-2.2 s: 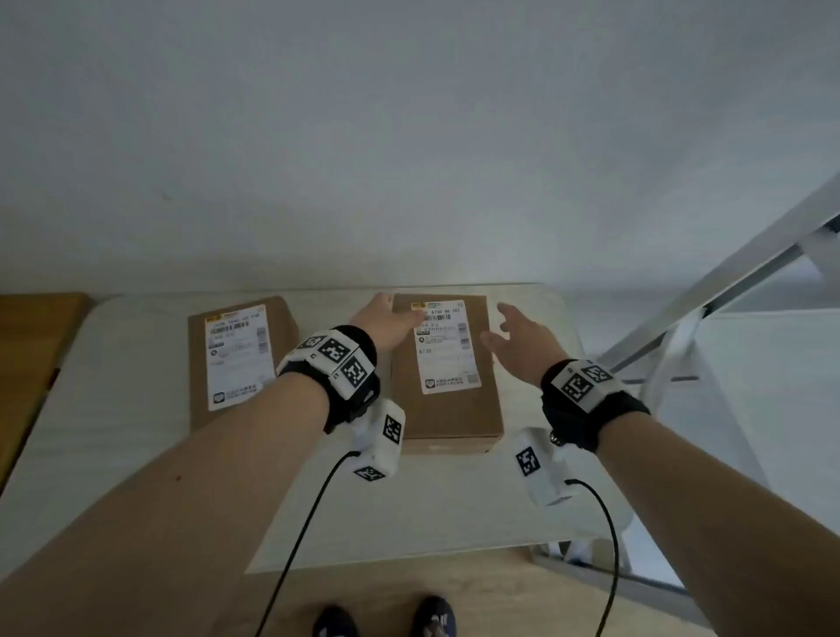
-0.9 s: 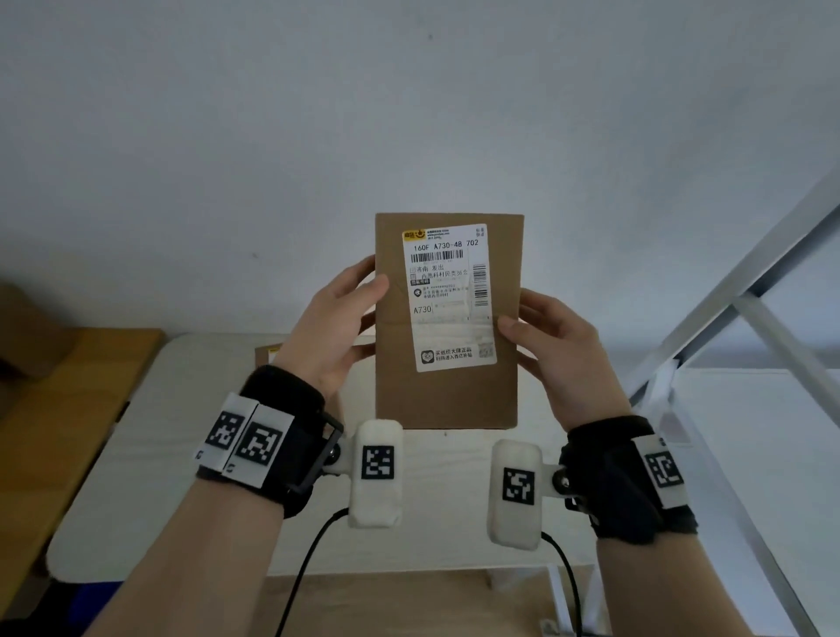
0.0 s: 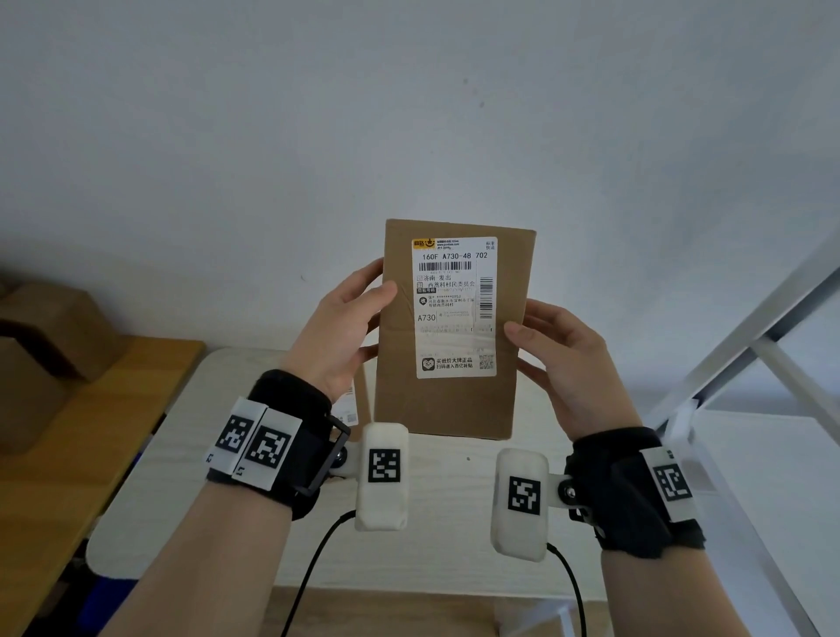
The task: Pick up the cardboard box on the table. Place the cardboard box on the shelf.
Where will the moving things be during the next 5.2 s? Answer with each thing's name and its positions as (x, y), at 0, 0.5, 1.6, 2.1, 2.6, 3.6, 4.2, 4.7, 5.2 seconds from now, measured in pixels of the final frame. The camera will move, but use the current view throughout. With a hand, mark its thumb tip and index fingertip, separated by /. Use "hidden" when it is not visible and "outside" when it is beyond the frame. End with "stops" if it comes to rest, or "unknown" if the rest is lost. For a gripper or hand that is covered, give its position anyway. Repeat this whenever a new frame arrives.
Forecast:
brown cardboard box with white shipping label: (454, 328) (459, 330) outside hidden hidden hidden hidden hidden hidden
left hand: (394, 282)/(399, 255) (397, 286)/(405, 258) (814, 492)/(803, 385) unknown
right hand: (506, 327)/(509, 304) (511, 332)/(515, 305) outside unknown

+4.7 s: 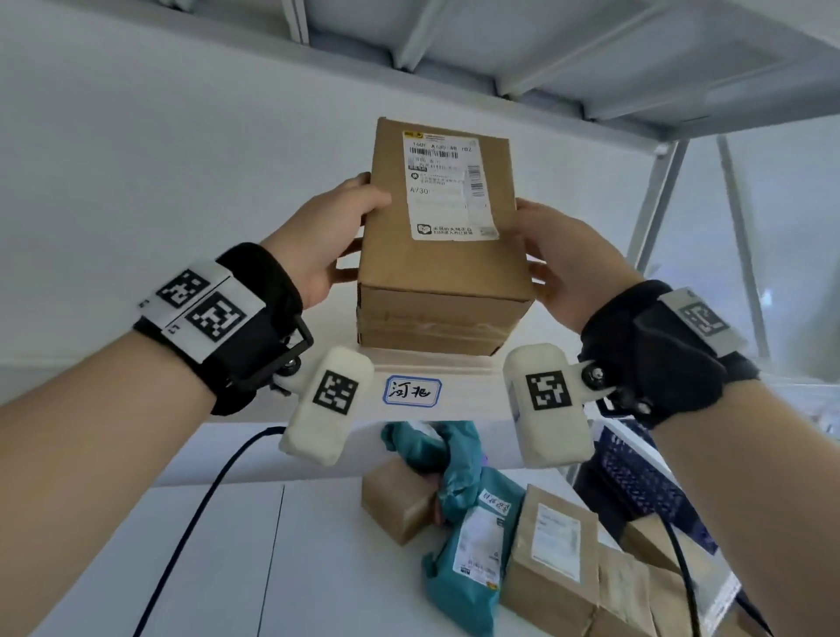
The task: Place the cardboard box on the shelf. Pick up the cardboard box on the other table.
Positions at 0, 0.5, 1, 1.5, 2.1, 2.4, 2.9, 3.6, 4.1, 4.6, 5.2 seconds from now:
brown cardboard box with white shipping label: (441, 239) (427, 280) (431, 291) (429, 291) (447, 343) (447, 343) hidden hidden hidden hidden hidden
left hand: (389, 193)/(416, 181) (388, 227)/(398, 239) (379, 236)/(386, 245) (378, 232)/(388, 247) (261, 242)/(228, 228) outside unknown
right hand: (491, 224)/(483, 200) (462, 242)/(463, 247) (468, 250)/(461, 256) (472, 246)/(463, 257) (355, 233)/(305, 221) (21, 460)/outside outside unknown

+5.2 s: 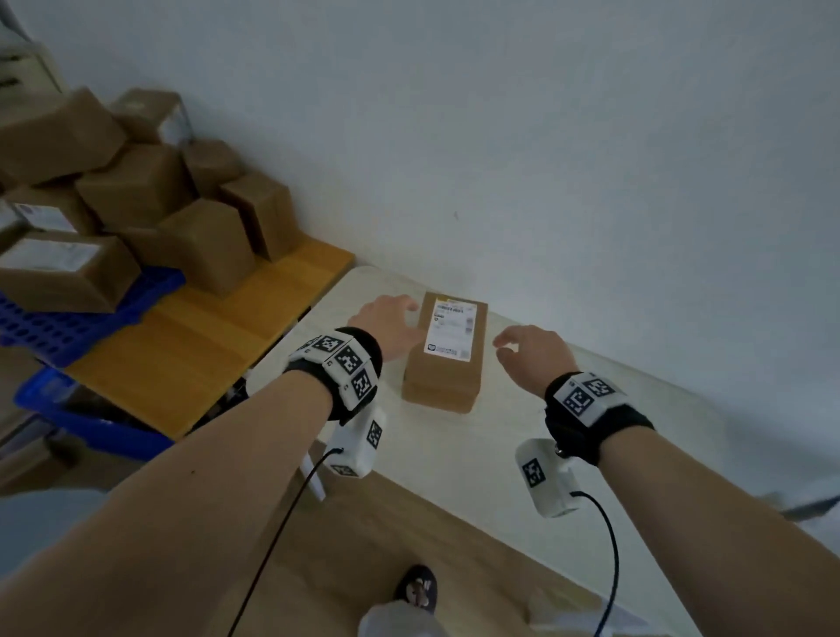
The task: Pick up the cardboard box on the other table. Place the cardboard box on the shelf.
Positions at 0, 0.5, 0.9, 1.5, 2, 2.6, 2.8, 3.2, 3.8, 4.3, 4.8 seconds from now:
brown cardboard box with white shipping label: (446, 351) (446, 351) (449, 346) (448, 346) (458, 279) (498, 167) (502, 158) (502, 146) (502, 150) (504, 159) (504, 201)
left hand: (425, 330)/(414, 304) (428, 296)/(412, 282) (432, 309)/(411, 309) (440, 303)/(433, 329) (454, 229)/(456, 254) (478, 102)/(488, 117) (482, 88)/(491, 104) (484, 79)/(495, 93) (486, 75)/(495, 95) (491, 92)/(502, 105) (483, 148)/(494, 157)
right hand: (503, 346)/(493, 342) (492, 314)/(489, 315) (475, 318)/(483, 328) (470, 314)/(475, 340) (488, 253)/(501, 266) (548, 145)/(559, 148) (556, 137)/(567, 132) (555, 132)/(566, 123) (555, 136)/(570, 126) (558, 135)/(567, 139) (561, 187)/(559, 192)

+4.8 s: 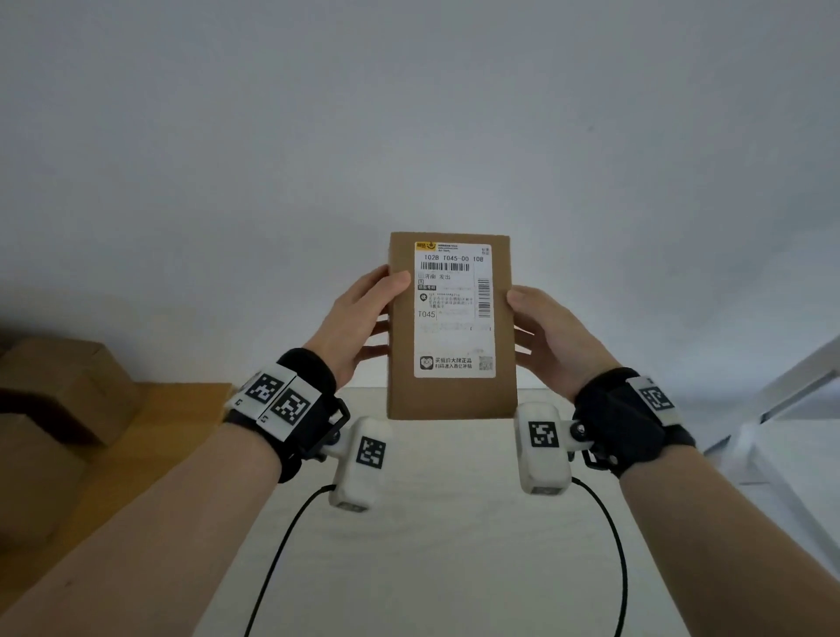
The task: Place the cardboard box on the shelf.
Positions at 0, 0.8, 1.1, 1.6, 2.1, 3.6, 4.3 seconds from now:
brown cardboard box with white shipping label: (451, 326) outside outside hidden hidden outside outside
left hand: (408, 274)/(411, 270) outside/(834, 495) outside unknown
right hand: (504, 295)/(493, 292) outside unknown

